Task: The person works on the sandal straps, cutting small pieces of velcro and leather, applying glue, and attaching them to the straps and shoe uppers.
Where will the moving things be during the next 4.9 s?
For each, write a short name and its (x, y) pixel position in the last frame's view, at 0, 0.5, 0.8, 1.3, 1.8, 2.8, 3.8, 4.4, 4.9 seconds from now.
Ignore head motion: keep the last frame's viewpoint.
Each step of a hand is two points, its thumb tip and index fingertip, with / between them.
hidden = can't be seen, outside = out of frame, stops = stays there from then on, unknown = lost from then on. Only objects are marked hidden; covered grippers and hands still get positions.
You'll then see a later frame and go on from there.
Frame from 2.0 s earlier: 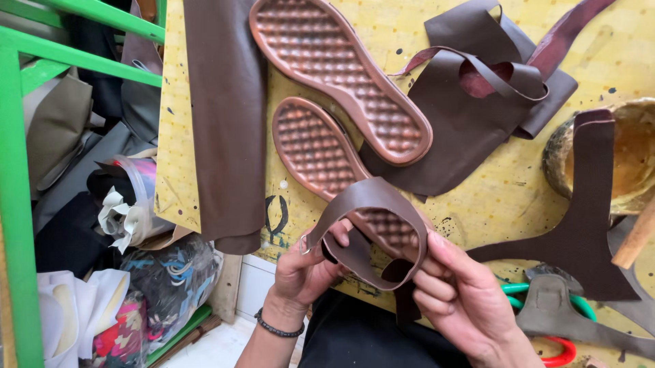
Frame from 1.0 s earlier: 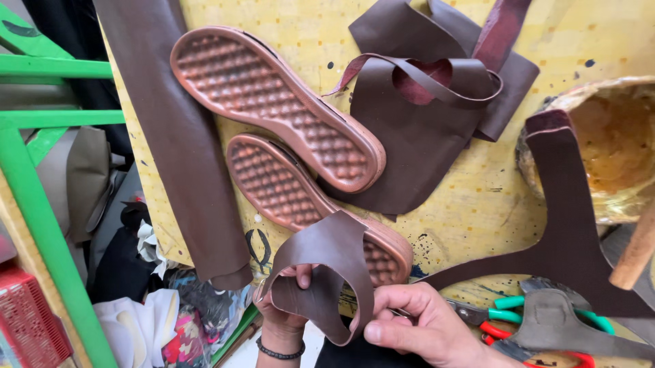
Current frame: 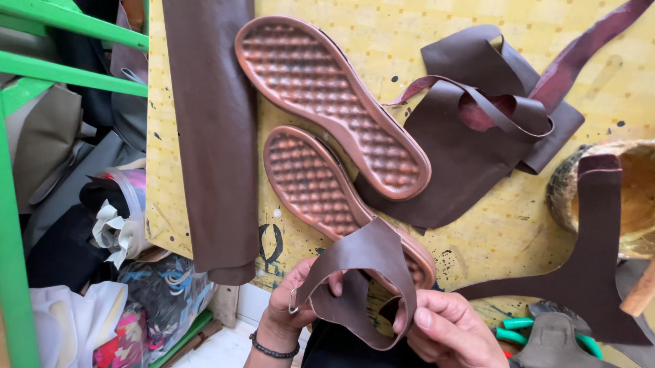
brown leather sandal upper with buckle: (389, 261) (399, 282) (415, 270) (404, 272) (498, 305) (251, 309) (217, 192) (249, 193) (252, 237)
pink-brown textured sandal sole: (338, 204) (339, 207) (362, 180) (337, 175) (344, 201) (339, 206) stops
left hand: (308, 302)/(334, 298) (304, 353)/(340, 299) (215, 304)/(252, 256) (369, 266)/(359, 238) (363, 336)/(370, 284) (180, 312)/(160, 240) (163, 143)/(175, 129) (192, 221)/(197, 231) (253, 261)/(256, 241)
right hand: (422, 317)/(397, 333) (431, 295)/(433, 324) (441, 294)/(447, 309) (439, 293)/(451, 325) outside (312, 354)/outside (250, 249)/(267, 275) (258, 250)/(271, 274) (273, 327)/(270, 318)

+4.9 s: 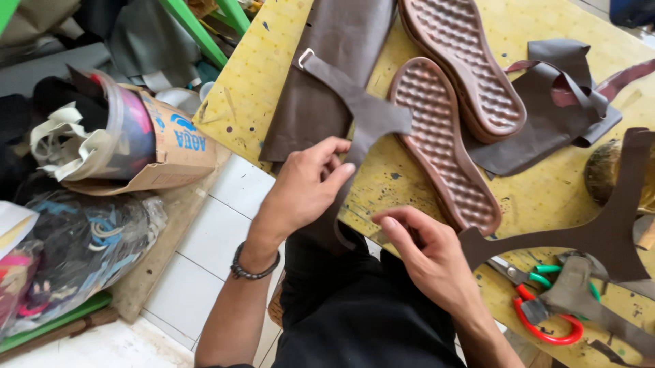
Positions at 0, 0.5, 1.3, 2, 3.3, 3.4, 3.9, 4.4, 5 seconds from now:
brown leather sandal upper with buckle: (358, 148) (372, 216) (388, 244) (429, 271) (413, 224) (414, 226) (432, 224) (424, 226) (456, 246)
left hand: (352, 171)/(355, 156) (346, 255)/(350, 246) (382, 218)/(384, 227) (440, 241)/(435, 237) (415, 206)/(416, 220) (405, 197)/(414, 210) (424, 228)/(426, 228) (412, 221)/(419, 218) (447, 243)/(444, 242)
right hand: (385, 222)/(372, 219) (382, 220)/(392, 197) (398, 245)/(400, 245) (445, 228)/(443, 234) (421, 235)/(426, 237) (423, 231)/(435, 222) (462, 232)/(459, 232) (469, 232)/(459, 228) (476, 246)/(463, 247)

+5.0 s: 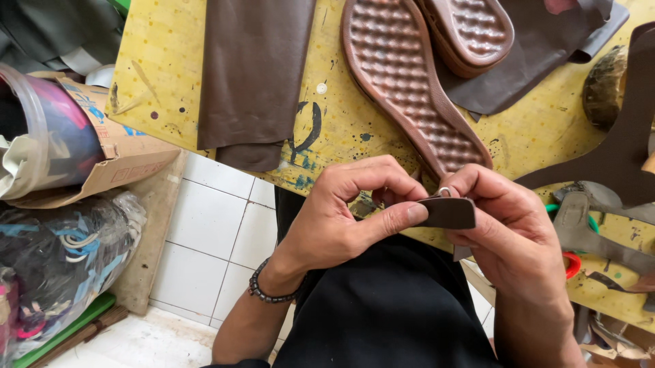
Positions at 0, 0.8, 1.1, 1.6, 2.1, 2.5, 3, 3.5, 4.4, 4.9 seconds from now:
brown leather sandal upper with buckle: (440, 215) (442, 191) (445, 184) (440, 168) (447, 167) (410, 143) (393, 183) (344, 124) (346, 122) (328, 90)
left hand: (429, 216)/(425, 213) (443, 195)/(432, 198) (435, 184)/(430, 183) (427, 182)/(425, 182) (446, 192)/(440, 166) (414, 157)/(403, 149) (405, 118)/(397, 130) outside/(320, 26) (216, 185)/(195, 174) (378, 123)/(377, 104)
right hand: (463, 210)/(448, 211) (434, 200)/(445, 191) (445, 209)/(444, 189) (445, 177)/(440, 186) (470, 166)/(471, 186) (448, 166)/(447, 139) (403, 169)/(419, 186) (393, 126)/(399, 130) (435, 115)/(439, 131) (417, 122)/(422, 124)

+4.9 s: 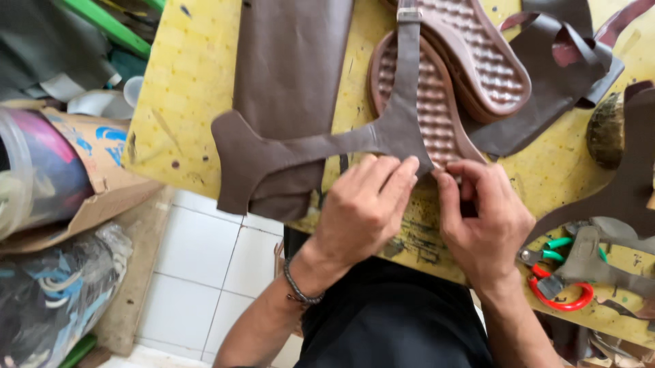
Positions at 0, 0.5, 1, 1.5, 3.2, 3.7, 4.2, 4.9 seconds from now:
brown leather sandal upper with buckle: (353, 140) (352, 146) (351, 140) (342, 138) (342, 138) (375, 139) (335, 156) (335, 156)
brown leather T-shaped sandal upper: (583, 209) (583, 209) (583, 209) (563, 216) hidden (495, 126) (488, 157) (470, 153)
left hand: (415, 181)/(414, 163) (400, 174)/(408, 150) (408, 185)/(412, 165) (517, 272)/(511, 236) (485, 179)/(493, 147) (375, 173)/(377, 141) (449, 144)/(400, 88) (425, 130)/(412, 104)
right hand: (446, 174)/(451, 176) (446, 178)/(454, 174) (597, 238)/(573, 202) outside unknown

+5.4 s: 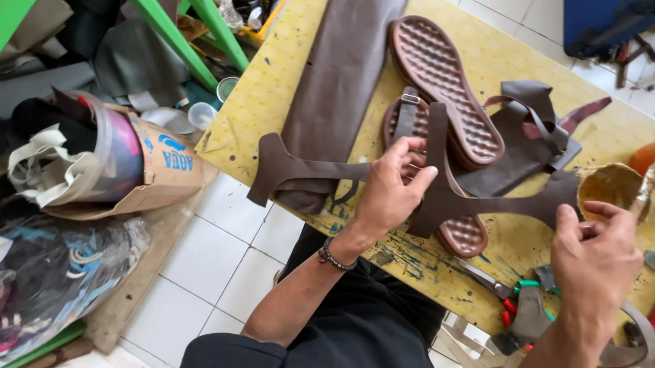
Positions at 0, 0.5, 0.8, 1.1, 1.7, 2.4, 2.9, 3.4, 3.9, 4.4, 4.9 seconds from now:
brown leather T-shaped sandal upper: (486, 205) (474, 256) (486, 262) (509, 264) (521, 278) (557, 303) (545, 304) (554, 310) (562, 324) (551, 337) (576, 339)
small metal buckle: hidden hidden (541, 250) (536, 265) (561, 303) (568, 316) (566, 315) (556, 316) (561, 329) (560, 339) (558, 336)
left hand: (436, 176)/(432, 154) (451, 249)/(447, 185) (475, 259)/(499, 227) (485, 257)/(511, 229) (520, 314)/(523, 285) (551, 320)/(561, 311) (551, 320)/(563, 318) (563, 327)/(574, 325) (583, 358)/(543, 345) (555, 348)/(539, 350) (562, 323)/(558, 311)
right hand: (574, 213)/(589, 214) (521, 239)/(521, 207) (539, 259)/(536, 244) (538, 274)/(536, 247) (545, 326)/(563, 280) (555, 337)/(581, 298) (560, 331)/(566, 294) (564, 333)/(572, 308) (565, 336)/(582, 336) (568, 342)/(599, 344) (596, 346)/(619, 348)

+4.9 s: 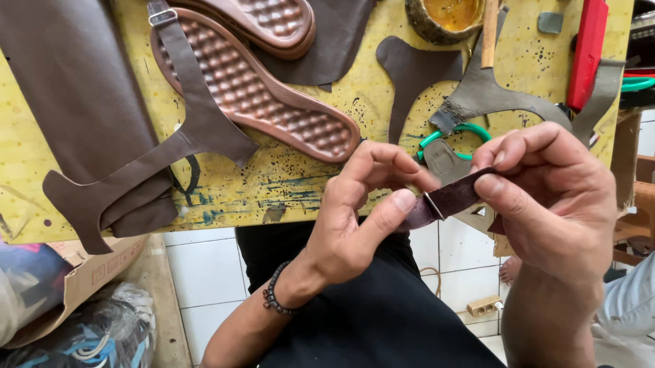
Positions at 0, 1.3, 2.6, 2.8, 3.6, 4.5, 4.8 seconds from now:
brown leather T-shaped sandal upper: (450, 199) (437, 217) (428, 225) (425, 225) (428, 237) (429, 227) (416, 216)
small metal buckle: (433, 206) (436, 216) (436, 213) (435, 213) (445, 207) (443, 199) (424, 196)
left hand: (408, 205)/(413, 186) (432, 232)/(436, 214) (435, 227)/(431, 210) (436, 223)/(435, 207) (445, 217)/(448, 203) (434, 213)/(438, 193) (417, 213)/(416, 185)
right hand: (484, 187)/(507, 173) (436, 231)/(439, 201) (445, 234)/(447, 216) (442, 234)/(447, 210) (448, 222)/(461, 211) (463, 211)/(453, 186) (441, 213)/(436, 193)

